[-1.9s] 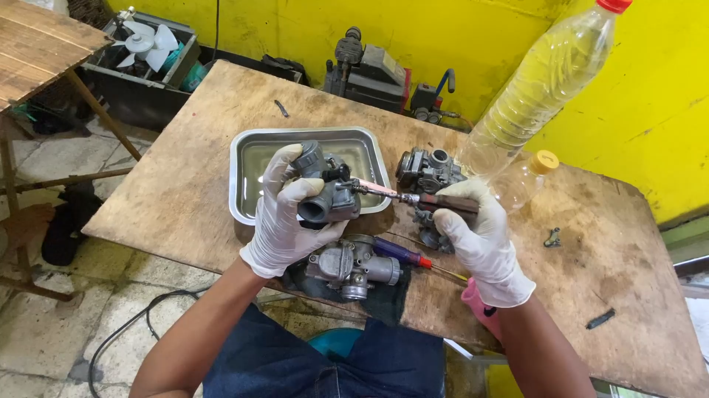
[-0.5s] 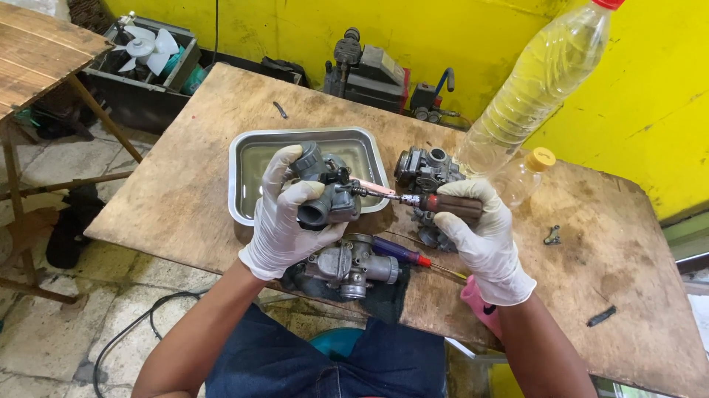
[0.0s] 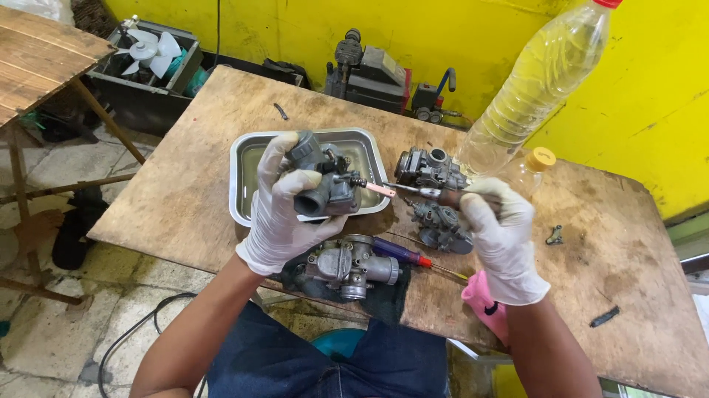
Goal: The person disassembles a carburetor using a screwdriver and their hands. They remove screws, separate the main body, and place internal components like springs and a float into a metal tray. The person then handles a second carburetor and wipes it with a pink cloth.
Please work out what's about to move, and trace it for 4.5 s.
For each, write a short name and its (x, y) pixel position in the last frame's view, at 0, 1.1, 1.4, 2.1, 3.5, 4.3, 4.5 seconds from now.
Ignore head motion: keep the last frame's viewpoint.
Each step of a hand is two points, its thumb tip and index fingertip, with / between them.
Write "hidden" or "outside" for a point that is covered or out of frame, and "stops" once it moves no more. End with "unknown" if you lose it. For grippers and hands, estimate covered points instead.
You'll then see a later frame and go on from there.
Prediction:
small dark gray carburetor: (323, 182) (396, 123) (402, 121) (398, 124) (389, 127) stops
brown-handled screwdriver: (441, 196) (443, 229) (425, 239) (415, 235) (392, 239) stops
purple-handled screwdriver: (412, 258) (412, 258) (412, 258) (412, 258) (400, 249) (437, 199) (397, 195)
left hand: (347, 201)/(315, 173) (399, 149)/(399, 102) (410, 143)/(404, 102) (401, 148)/(395, 85) (332, 248)/(330, 197) (337, 280)/(339, 233) (337, 280)/(337, 229)
right hand: (460, 195)/(460, 193) (439, 235)/(452, 232) (415, 246)/(432, 239) (410, 245)/(423, 231) (410, 263)/(412, 248) (437, 213)/(489, 149) (406, 208)/(451, 136)

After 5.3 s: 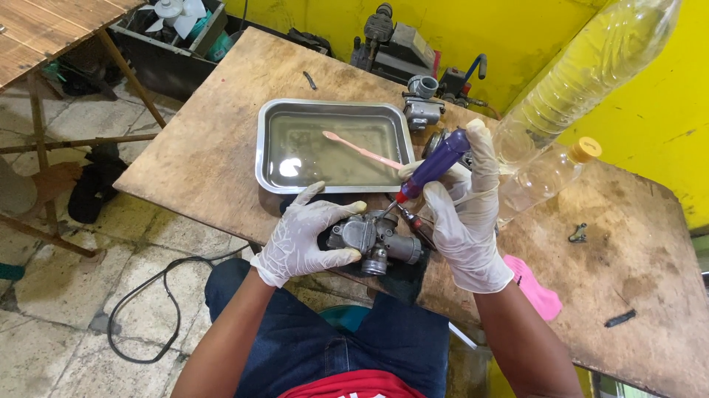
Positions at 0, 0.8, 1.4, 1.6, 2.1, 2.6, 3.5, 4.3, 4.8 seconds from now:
purple-handled screwdriver: (427, 172) (424, 184) (422, 178) (422, 179) (423, 183) (426, 187) (391, 224) (389, 217) (414, 201)
right hand: (426, 189)/(480, 126) (420, 197)/(456, 152) (417, 182)/(459, 130) (421, 182)/(461, 133) (423, 184)/(463, 136) (426, 192)/(454, 142) (382, 230)/(380, 215) (384, 227)/(379, 205) (402, 211)/(406, 194)

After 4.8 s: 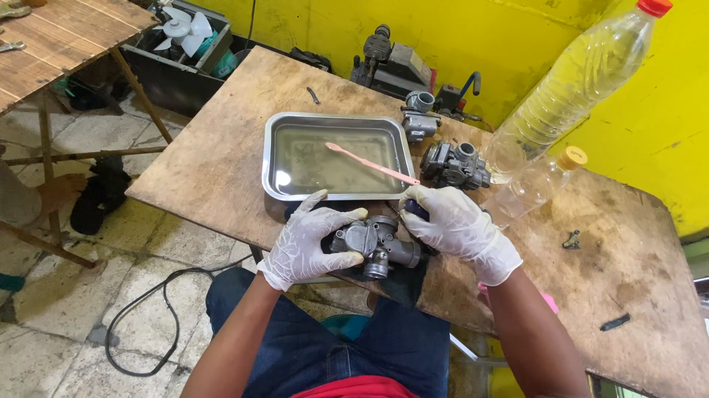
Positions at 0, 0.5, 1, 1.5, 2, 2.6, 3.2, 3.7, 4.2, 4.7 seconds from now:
purple-handled screwdriver: (413, 208) (412, 199) (408, 200) (406, 247) (414, 265) (387, 225) (386, 224) (390, 216) (366, 220) (365, 223)
large silver carburetor: (376, 245) (375, 246) (375, 246) (371, 248) (368, 269) stops
left hand: (364, 265)/(366, 211) (363, 264)/(365, 211) (362, 265)/(364, 213) (360, 271)/(354, 224) (354, 292)/(357, 243) (354, 291)/(354, 243) stops
right hand: (402, 217)/(405, 201) (399, 205)/(395, 191) (395, 208)/(393, 190) (395, 280)/(381, 213) (397, 281)/(386, 226) (386, 226)/(373, 204) (384, 231)/(374, 206) (381, 221)/(387, 212) (354, 226)/(360, 218) (359, 231)/(364, 222)

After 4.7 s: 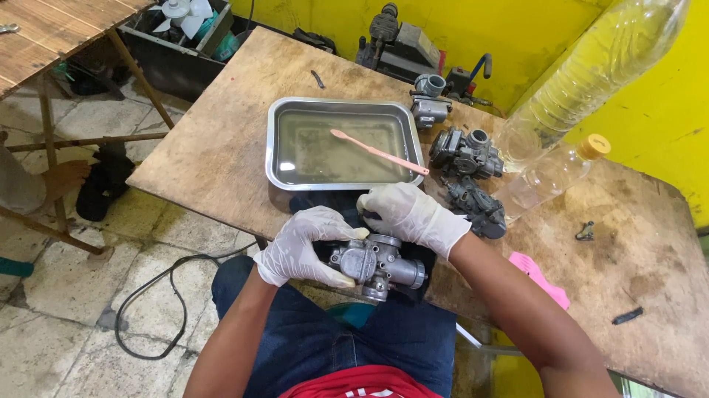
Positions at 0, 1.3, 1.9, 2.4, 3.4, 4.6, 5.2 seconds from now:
purple-handled screwdriver: (371, 213) (406, 188) (412, 185) (420, 204) (409, 263) (427, 244) (452, 234)
right hand: (365, 222)/(370, 213) (380, 203)/(374, 191) (385, 200)/(380, 188) (398, 216)/(393, 209) (384, 265)/(382, 266) (411, 250)/(397, 240) (423, 221)/(410, 217)

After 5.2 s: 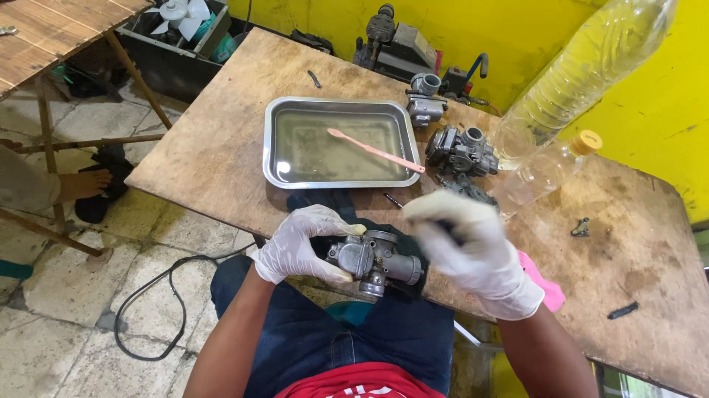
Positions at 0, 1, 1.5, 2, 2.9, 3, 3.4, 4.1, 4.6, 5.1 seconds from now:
purple-handled screwdriver: (445, 229) (418, 199) (419, 187) (439, 261) (428, 277) (429, 279) (422, 287) (428, 281) (432, 265) (426, 276)
left hand: (356, 285)/(358, 236) (357, 285)/(360, 234) (354, 286)/(356, 236) (357, 284)/(358, 234) (358, 278)/(357, 231) (358, 279)/(357, 231) (357, 278)/(356, 231) (357, 254)/(358, 217) stops
right hand: (417, 217)/(404, 213) (394, 199)/(392, 186) (397, 180)/(392, 167) (418, 275)/(407, 236) (402, 284)/(404, 249) (399, 289)/(403, 252) (384, 289)/(385, 264) (397, 290)/(405, 244) (408, 261)/(407, 238) (395, 290)/(402, 246)

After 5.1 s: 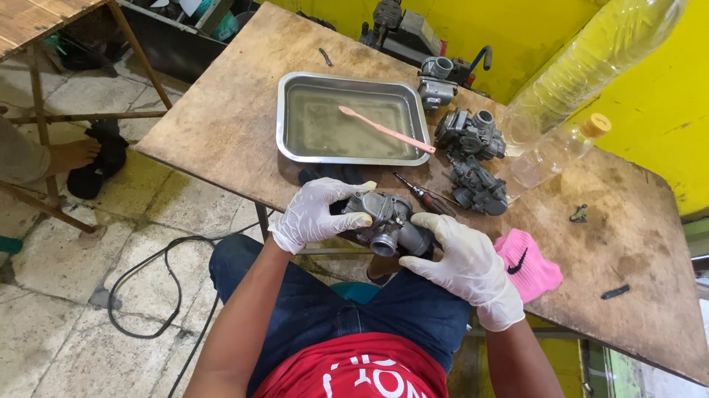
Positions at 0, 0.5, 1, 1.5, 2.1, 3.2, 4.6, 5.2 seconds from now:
purple-handled screwdriver: (436, 249) (440, 234) (442, 225) (446, 218) (451, 248) (446, 234) (423, 225) (431, 223)
large silver carburetor: (387, 222) (386, 219) (388, 213) (386, 204) (383, 203) (385, 203) (372, 196) (370, 198)
left hand: (371, 224)/(370, 190) (370, 211)/(364, 197) (370, 217)/(351, 202) (365, 228)/(357, 193) (367, 215)/(355, 193) (371, 210)/(357, 193) (362, 207)/(351, 170) (361, 208)/(352, 172)
right hand: (405, 262)/(414, 219) (411, 246)/(415, 212) (415, 237)/(419, 209) (408, 224)/(413, 205) (410, 221)/(411, 214) (405, 231)/(410, 211) (410, 233)/(412, 191) (437, 237)/(441, 215)

